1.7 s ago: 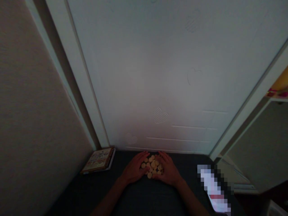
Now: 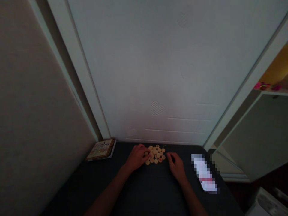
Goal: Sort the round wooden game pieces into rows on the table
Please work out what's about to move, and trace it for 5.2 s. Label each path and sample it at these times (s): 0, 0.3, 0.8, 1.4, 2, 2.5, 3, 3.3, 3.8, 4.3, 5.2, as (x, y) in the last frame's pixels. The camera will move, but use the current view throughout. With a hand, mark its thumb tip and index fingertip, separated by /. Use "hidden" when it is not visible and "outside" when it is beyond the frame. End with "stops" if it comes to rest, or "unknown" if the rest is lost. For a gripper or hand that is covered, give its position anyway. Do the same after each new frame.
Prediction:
round wooden game piece: hidden hidden (145, 150) (136, 151) (136, 151) (135, 151) (135, 151) (135, 151) (135, 151) (135, 151) hidden
round wooden game piece: hidden hidden hidden hidden hidden hidden hidden (148, 150) (140, 146) (130, 148) hidden
left hand: (150, 156)/(150, 153) (150, 157)/(149, 154) (146, 155)/(146, 152) (133, 155)/(133, 152) (141, 157)/(142, 153) (130, 162)/(131, 160) (148, 152)/(150, 148) (149, 151)/(150, 150) (140, 148)/(141, 145) (131, 149)/(131, 147) (135, 153)/(136, 149)
right hand: (169, 155)/(167, 155) (169, 154)/(167, 154) (169, 154)/(167, 154) (169, 155)/(168, 154) (169, 155)/(167, 154) (169, 155)/(167, 155) (169, 155)/(167, 155) (169, 155)/(167, 155) (169, 155)/(167, 155) (169, 155)/(167, 155) (154, 158)/(153, 153)

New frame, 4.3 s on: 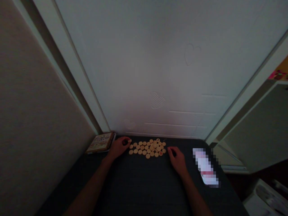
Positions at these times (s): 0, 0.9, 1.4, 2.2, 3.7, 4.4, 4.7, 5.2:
left hand: (131, 143)/(130, 140) (134, 146)/(136, 142) (139, 151)/(138, 140) stops
right hand: (169, 149)/(168, 149) (154, 152)/(153, 146) (150, 151)/(149, 147) (150, 150)/(150, 149) (152, 150)/(152, 149) (153, 150)/(153, 149) (155, 149)/(153, 148) (159, 153)/(159, 148)

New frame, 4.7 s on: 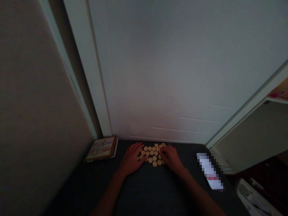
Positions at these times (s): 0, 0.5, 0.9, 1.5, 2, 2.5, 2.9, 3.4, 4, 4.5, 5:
pile of round wooden game pieces: (152, 154) (152, 154) (152, 154) (152, 154) (154, 156) (157, 159) stops
left hand: (146, 157)/(145, 146) (146, 157)/(145, 146) (146, 157)/(144, 146) (146, 157)/(145, 146) (153, 165)/(152, 149) (161, 150)/(163, 145) (159, 153)/(162, 148) (154, 162)/(156, 152) (154, 164)/(154, 152) (156, 173)/(156, 157) (162, 173)/(160, 152)
right hand: (162, 155)/(160, 153) (168, 158)/(167, 154) (166, 156)/(165, 154) (162, 155)/(160, 151) (159, 163)/(158, 150) (158, 173)/(163, 155) (158, 172)/(163, 154) (162, 165)/(164, 152) (161, 166)/(165, 152) (165, 160)/(163, 151) (166, 152)/(160, 147)

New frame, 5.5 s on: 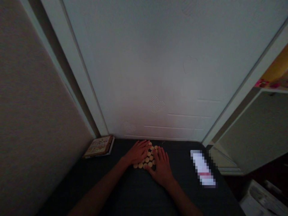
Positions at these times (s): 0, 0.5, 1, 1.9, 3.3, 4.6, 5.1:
left hand: (148, 153)/(153, 146) (146, 168)/(147, 152) (149, 148)/(151, 142) (147, 169)/(148, 148) (146, 167)/(149, 146) (148, 167)/(151, 145) (149, 167)/(151, 146)
right hand: (148, 167)/(154, 150) (152, 157)/(149, 149) (146, 169)/(152, 151) (153, 155)/(152, 148) (152, 170)/(152, 147) (151, 166)/(152, 146) (151, 164)/(152, 146)

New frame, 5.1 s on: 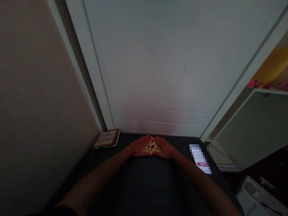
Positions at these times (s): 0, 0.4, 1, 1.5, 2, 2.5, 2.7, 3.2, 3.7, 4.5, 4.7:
left hand: (151, 157)/(154, 140) (151, 158)/(154, 139) (149, 160)/(153, 146) (148, 156)/(147, 139) (133, 149)/(134, 145) (134, 155)/(136, 150) (136, 156)/(139, 152) (144, 164)/(148, 158) (144, 164)/(148, 156) stops
right hand: (153, 155)/(154, 140) (154, 155)/(155, 139) (157, 161)/(154, 147) unknown

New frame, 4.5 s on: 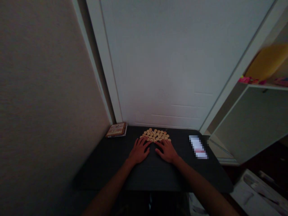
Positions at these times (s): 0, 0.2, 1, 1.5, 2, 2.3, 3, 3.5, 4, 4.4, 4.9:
round wooden game piece: hidden hidden hidden hidden (141, 137) (141, 137) (141, 137) (139, 138) (132, 136) (131, 136) (133, 133)
round wooden game piece: hidden hidden hidden hidden (151, 140) (151, 140) (152, 140) (150, 140) (143, 138) (141, 137) (142, 134)
left hand: (149, 149)/(152, 142) (148, 149)/(153, 142) (149, 149)/(152, 142) (149, 149)/(152, 142) (149, 149)/(152, 142) (149, 149)/(152, 141) (149, 149)/(152, 141) (148, 148)/(150, 141) (142, 146)/(143, 140) (141, 144)/(140, 138) (144, 140)/(142, 135)
right hand: (156, 151)/(155, 142) (157, 150)/(155, 143) (162, 155)/(159, 145) (174, 149)/(172, 140) (168, 150)/(166, 141) stops

